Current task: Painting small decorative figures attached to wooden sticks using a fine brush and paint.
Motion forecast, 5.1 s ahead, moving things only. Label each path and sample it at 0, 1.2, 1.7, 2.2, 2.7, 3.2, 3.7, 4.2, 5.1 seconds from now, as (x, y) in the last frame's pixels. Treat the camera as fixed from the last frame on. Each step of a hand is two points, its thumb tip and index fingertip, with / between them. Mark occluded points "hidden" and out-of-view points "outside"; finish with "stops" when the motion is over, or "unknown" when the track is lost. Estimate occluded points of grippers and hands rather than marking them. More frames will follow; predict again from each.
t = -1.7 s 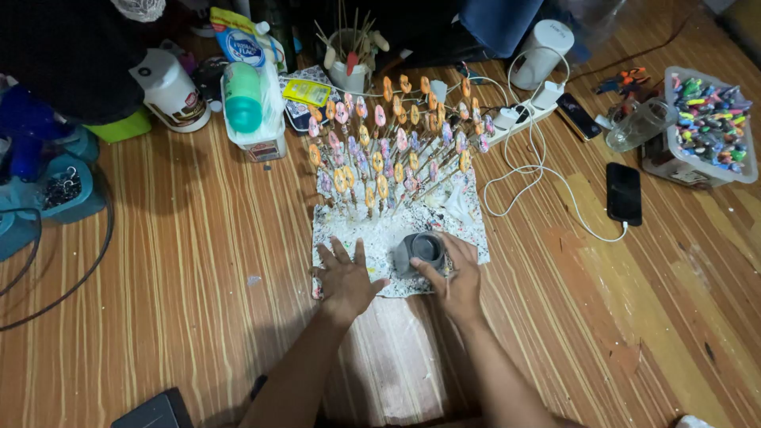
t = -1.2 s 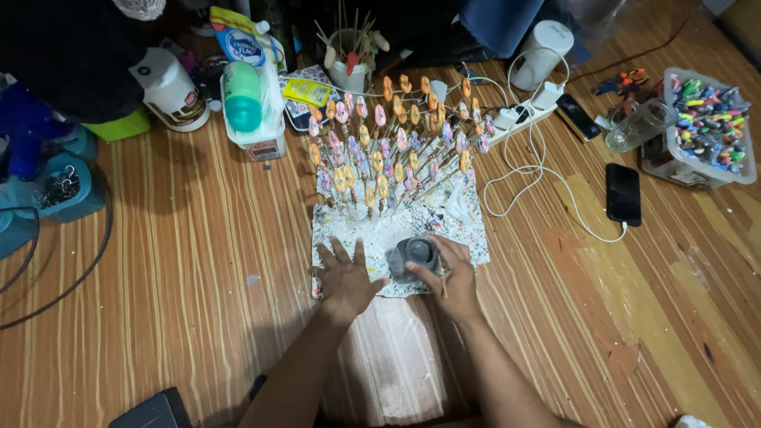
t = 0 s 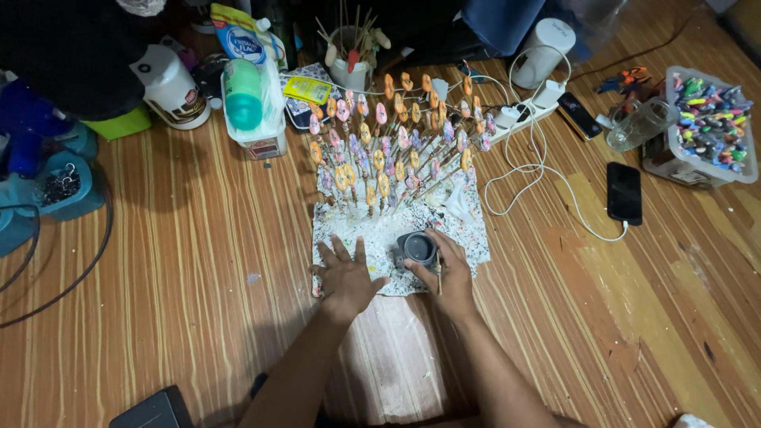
thin wooden paintbrush: (440, 279) (477, 271) (553, 358) outside outside outside outside (558, 380) (451, 307)
pink-purple figure on a stick: hidden hidden hidden outside outside outside outside (563, 312) (399, 252)
left hand: (384, 280)/(357, 242) (383, 278)/(357, 241) (440, 339)/(425, 310) outside outside outside outside/(602, 419) (404, 306)/(400, 278) (399, 273)/(407, 267)
right hand: (406, 267)/(426, 234) (456, 258)/(447, 254) (535, 340)/(530, 322) outside outside outside outside (527, 329)/(527, 318) (431, 282)/(421, 259)

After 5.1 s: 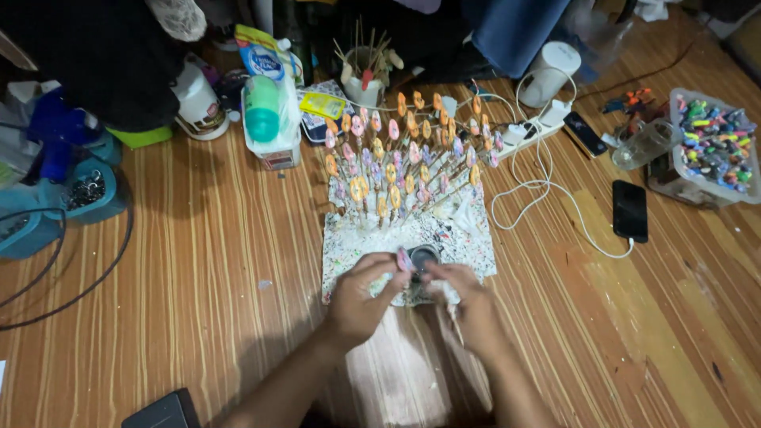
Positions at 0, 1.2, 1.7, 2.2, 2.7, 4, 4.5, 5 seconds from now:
thin wooden paintbrush: (453, 314) (494, 265) (489, 271) (493, 259) (471, 266) (513, 274) (479, 303) (483, 309)
pink-purple figure on a stick: (404, 259) (386, 246) (384, 246) (383, 247) (387, 248) (401, 266) (408, 284) (409, 282)
left hand: (403, 279)/(411, 273) (382, 260)/(398, 258) (380, 261)/(393, 255) (380, 262)/(394, 259) (383, 262)/(397, 261) (398, 273)/(411, 272) (411, 287)/(423, 294) (409, 289)/(424, 288)
right hand: (435, 290)/(425, 267) (468, 262)/(458, 256) (470, 265)/(467, 263) (485, 254)/(480, 252) (449, 268)/(443, 262) (497, 267)/(485, 269) (463, 291)/(449, 280) (448, 297)/(443, 285)

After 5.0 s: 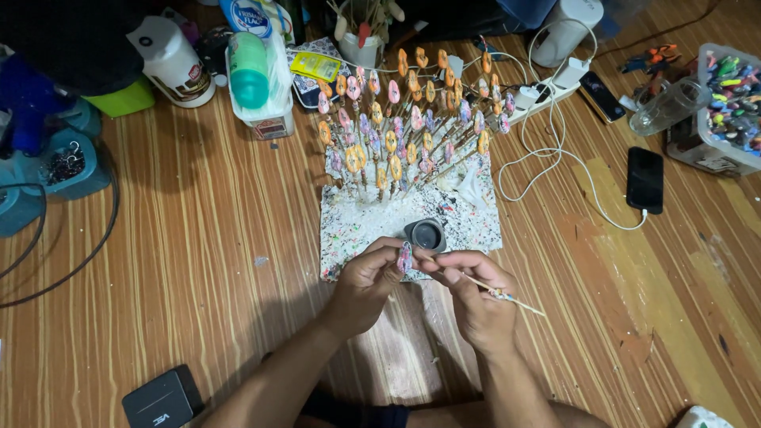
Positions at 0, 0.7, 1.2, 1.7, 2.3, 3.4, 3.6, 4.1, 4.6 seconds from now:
thin wooden paintbrush: (485, 287) (485, 288) (517, 267) (470, 241) (462, 242) (488, 273) (486, 272) (482, 265) (479, 263)
pink-purple figure on a stick: (405, 258) (406, 258) (397, 246) (382, 222) (388, 227) (403, 264) (403, 263) (402, 256) (402, 256)
left hand: (406, 265)/(422, 264) (408, 264)/(422, 266) (395, 252)/(410, 256) (377, 238)/(394, 238) (384, 243)/(401, 239) (402, 259)/(420, 264) (396, 258)/(414, 263) (398, 253)/(417, 257) (400, 252)/(414, 258)
right hand: (448, 274)/(442, 261) (442, 277)/(441, 268) (478, 250)/(469, 236) (449, 244)/(442, 236) (440, 243)/(436, 236) (445, 278)/(438, 274) (441, 277)/(435, 273) (442, 269)/(436, 266) (440, 265)/(435, 260)

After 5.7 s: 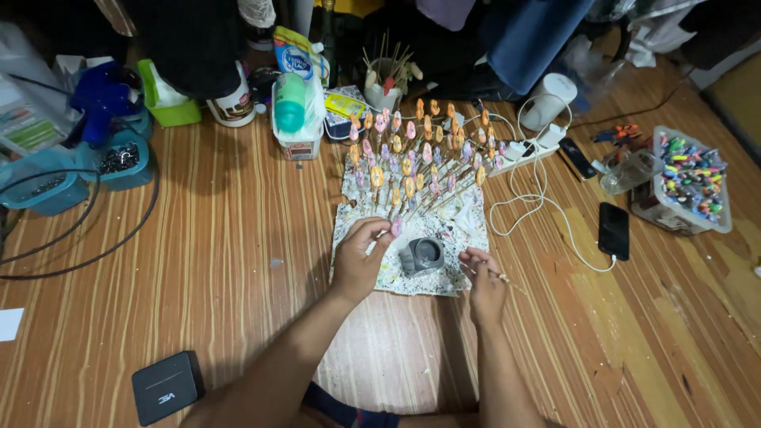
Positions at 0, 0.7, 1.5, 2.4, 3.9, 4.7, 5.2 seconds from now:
pink-purple figure on a stick: (396, 227) (391, 211) (388, 207) (387, 209) (388, 212) (355, 204) (353, 203)
left hand: (393, 234)/(393, 229) (388, 220)/(390, 215) (386, 217)/(388, 213) (385, 220)/(386, 216) (387, 233)/(385, 224) (361, 223)/(361, 225) (361, 225)/(360, 227)
right hand: (477, 262)/(469, 250) (466, 260)/(458, 252) (464, 260)/(455, 254) (464, 260)/(456, 254) (456, 259)/(456, 253) stops

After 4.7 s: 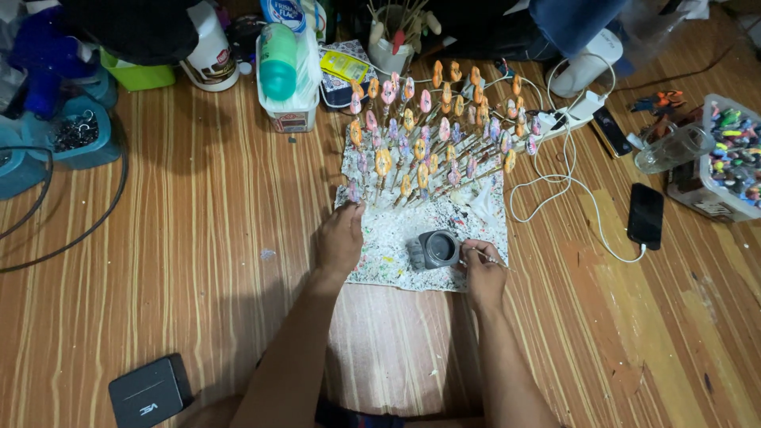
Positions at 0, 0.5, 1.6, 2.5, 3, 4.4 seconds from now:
thin wooden paintbrush: (487, 258) (487, 259) (491, 259) (540, 320) outside outside
pink-purple figure on a stick: (353, 193) (351, 191) (359, 196) (370, 216) stops
left hand: (361, 212)/(360, 212) (361, 214)/(359, 215) (363, 215)/(359, 209) (392, 276)/(379, 271) (559, 411)/(549, 387) outside
right hand: (466, 248)/(465, 242) (465, 251)/(463, 243) (475, 254)/(472, 255) (520, 299)/(506, 293) outside outside

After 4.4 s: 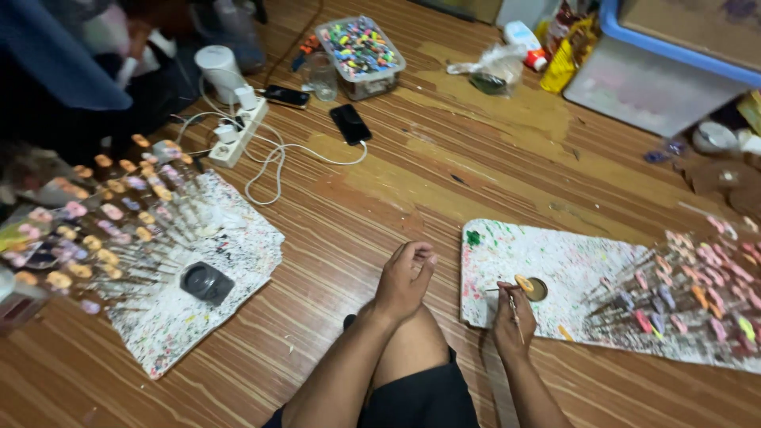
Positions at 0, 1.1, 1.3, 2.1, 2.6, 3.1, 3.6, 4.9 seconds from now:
thin wooden paintbrush: (515, 314) (188, 293) (185, 298) (223, 233) (218, 237) (217, 230) (209, 230) (194, 257)
orange figure on a stick: (524, 284) (72, 277) (46, 299) outside outside (4, 294) (41, 295) (52, 303)
left hand: (432, 261)/(428, 248) (107, 299)/(106, 280) (112, 300)/(122, 288) (78, 298)/(100, 283) (84, 299)/(105, 284) (91, 297)/(110, 284) (116, 297)/(137, 292) (131, 298)/(143, 281)
right hand: (502, 292)/(497, 286) (147, 293)/(137, 293) (155, 301)/(141, 299) (215, 244)/(210, 250) (209, 251)/(196, 251) (208, 241)/(198, 243) (194, 236)/(185, 244) (169, 277)/(164, 273)

